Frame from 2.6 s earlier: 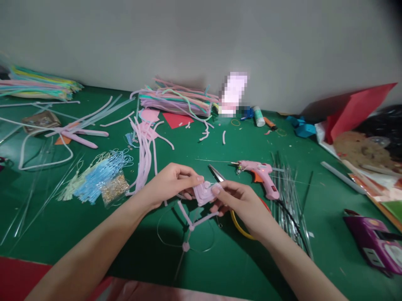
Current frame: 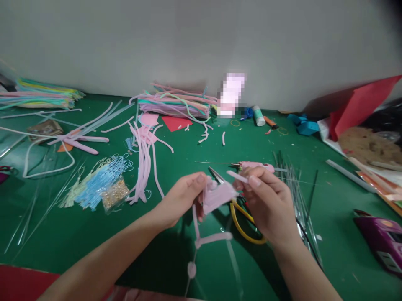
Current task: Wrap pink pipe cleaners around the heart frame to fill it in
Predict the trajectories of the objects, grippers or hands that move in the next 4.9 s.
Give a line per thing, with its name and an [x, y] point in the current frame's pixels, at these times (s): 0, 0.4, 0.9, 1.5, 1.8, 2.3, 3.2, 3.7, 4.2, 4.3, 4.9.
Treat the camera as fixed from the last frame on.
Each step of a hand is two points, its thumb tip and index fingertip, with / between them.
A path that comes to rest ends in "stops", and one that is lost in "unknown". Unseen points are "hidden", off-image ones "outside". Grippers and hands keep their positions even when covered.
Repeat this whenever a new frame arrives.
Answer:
short pink pipe cleaner piece: [241, 178] [246, 192] [241, 193] [239, 194] [237, 196] [234, 202] [232, 194] [234, 189] [234, 191] [233, 191] [228, 189]
left hand: [206, 171]/[207, 193] [212, 182]/[202, 182] [214, 187]/[202, 184] [211, 185]/[200, 184] [210, 185]/[200, 185] [211, 182]/[201, 185] [212, 181]/[204, 185] [210, 179]/[202, 183] [215, 188]/[202, 183] [214, 188]/[201, 183] [215, 187]/[201, 186]
right hand: [248, 177]/[249, 189] [237, 187]/[241, 195] [232, 192]/[236, 198] [230, 192]/[234, 200] [228, 194]/[232, 201] [223, 195]/[230, 205] [221, 190]/[224, 199] [233, 187]/[235, 191] [231, 191]/[230, 196] [228, 192]/[229, 197] [224, 190]/[223, 188]

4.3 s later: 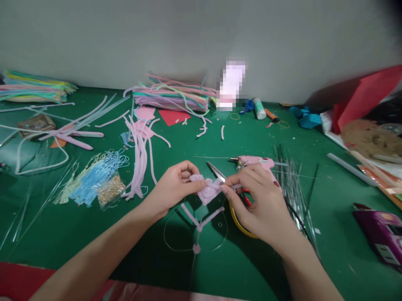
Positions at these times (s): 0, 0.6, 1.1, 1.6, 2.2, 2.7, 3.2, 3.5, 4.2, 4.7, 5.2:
left hand: [210, 183]/[198, 178] [211, 183]/[198, 182] [214, 185]/[202, 184] [209, 178]/[200, 180] [211, 179]/[199, 180] [204, 173]/[192, 173] [203, 175]/[196, 174] [201, 172]/[196, 173] [205, 177]/[201, 170] [201, 171]/[194, 167] [203, 169]/[199, 167]
right hand: [225, 187]/[226, 192] [221, 185]/[220, 183] [212, 191]/[212, 185] [212, 182]/[206, 188] [214, 182]/[215, 182] [216, 182]/[214, 180] [218, 187]/[218, 190] [217, 186]/[216, 189] [226, 184]/[214, 184] [221, 182]/[211, 182] [221, 180]/[211, 180]

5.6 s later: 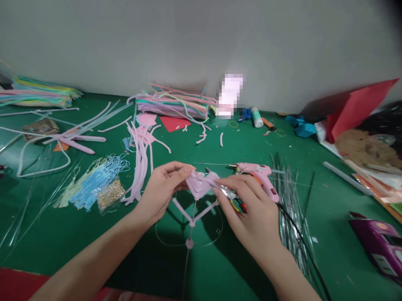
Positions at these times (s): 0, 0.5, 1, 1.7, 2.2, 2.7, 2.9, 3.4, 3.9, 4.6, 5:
pink pipe cleaner heart on wire frame: [199, 190] [200, 191] [206, 198] [205, 214] [208, 215] [209, 213] [208, 209] [211, 198] [222, 212] [220, 210] [218, 210]
left hand: [194, 168]/[195, 172] [191, 164]/[198, 175] [202, 187]/[200, 178] [197, 205]/[204, 204] [197, 216]/[206, 216] [214, 213]/[212, 209] [214, 204]/[213, 207] [220, 195]/[217, 197] [227, 213]/[224, 212] [226, 208]/[224, 204] [226, 209]/[223, 208]
right hand: [219, 189]/[216, 184] [221, 189]/[214, 188] [221, 194]/[215, 193] [218, 209]/[211, 208] [222, 211]/[216, 213] [224, 211]/[218, 211] [225, 214]/[218, 209] [223, 210]/[222, 202] [219, 188]/[222, 192] [218, 192]/[218, 194] [227, 194]/[218, 195]

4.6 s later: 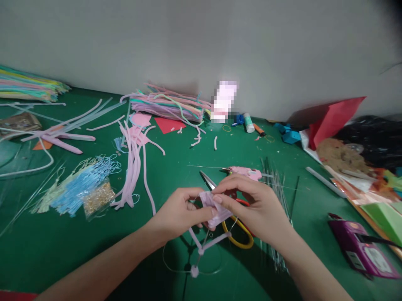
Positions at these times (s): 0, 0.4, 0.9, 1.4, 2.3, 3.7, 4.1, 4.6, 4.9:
left hand: [220, 212]/[218, 208] [221, 213]/[218, 212] [220, 211]/[216, 211] [225, 215]/[217, 214] [226, 220]/[220, 220] [224, 226]/[215, 211] [216, 215]/[210, 214] [218, 224]/[210, 216] [217, 222]/[212, 218]
right hand: [214, 196]/[214, 199] [222, 199]/[214, 200] [220, 208]/[213, 202] [224, 207]/[215, 205] [217, 206]/[218, 200] [229, 217]/[223, 216] [228, 214]/[221, 215] [228, 213]/[222, 215] [230, 212]/[224, 217]

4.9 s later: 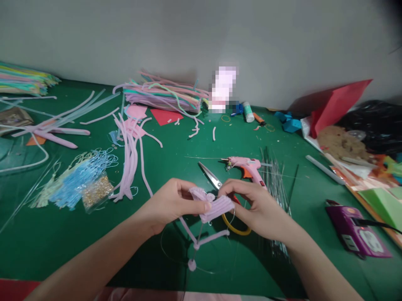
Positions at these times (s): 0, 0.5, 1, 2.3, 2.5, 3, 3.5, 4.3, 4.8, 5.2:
pink pipe cleaner heart on wire frame: [212, 208] [212, 208] [213, 206] [206, 199] [206, 197] [194, 178] [203, 181] [204, 193] [210, 199] [208, 197]
left hand: [214, 210]/[209, 206] [214, 211]/[211, 206] [213, 205]/[209, 203] [208, 196]/[203, 197] [208, 193]/[203, 194] [204, 176]/[206, 170] [202, 190]/[209, 174] [209, 197]/[208, 196] [215, 199]/[202, 201] [210, 197]/[203, 200]
right hand: [228, 201]/[221, 205] [227, 200]/[221, 204] [229, 200]/[220, 201] [207, 200]/[210, 195] [209, 195]/[209, 194] [201, 186]/[197, 180] [227, 169]/[227, 164] [206, 184]/[207, 186] [206, 183]/[212, 184] [204, 181]/[207, 183]

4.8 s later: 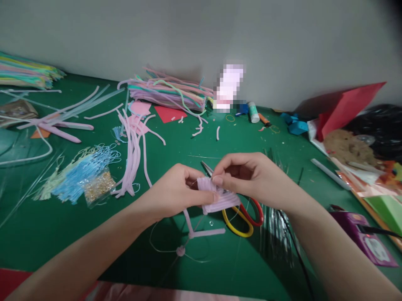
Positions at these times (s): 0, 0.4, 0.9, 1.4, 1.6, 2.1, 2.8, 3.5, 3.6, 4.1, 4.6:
pink pipe cleaner heart on wire frame: [215, 199] [212, 197] [210, 197] [211, 200] [211, 200] [209, 194] [214, 194] [215, 202] [217, 200] [209, 188] [214, 197]
left hand: [219, 200]/[206, 201] [214, 197]/[207, 200] [211, 195]/[203, 201] [215, 199]/[206, 202] [214, 199]/[205, 204] [213, 194]/[202, 198] [219, 193]/[216, 195] [221, 202]/[214, 200] [221, 195]/[214, 197] [213, 171]/[215, 180] [213, 202]/[214, 191]
right hand: [211, 182]/[217, 184] [209, 180]/[211, 183] [217, 183]/[207, 182] [205, 183]/[208, 189] [205, 183]/[208, 190] [222, 186]/[218, 190] [225, 197]/[224, 202] [225, 183]/[224, 194] [227, 180]/[225, 193] [216, 173]/[216, 180] [217, 181]/[216, 184]

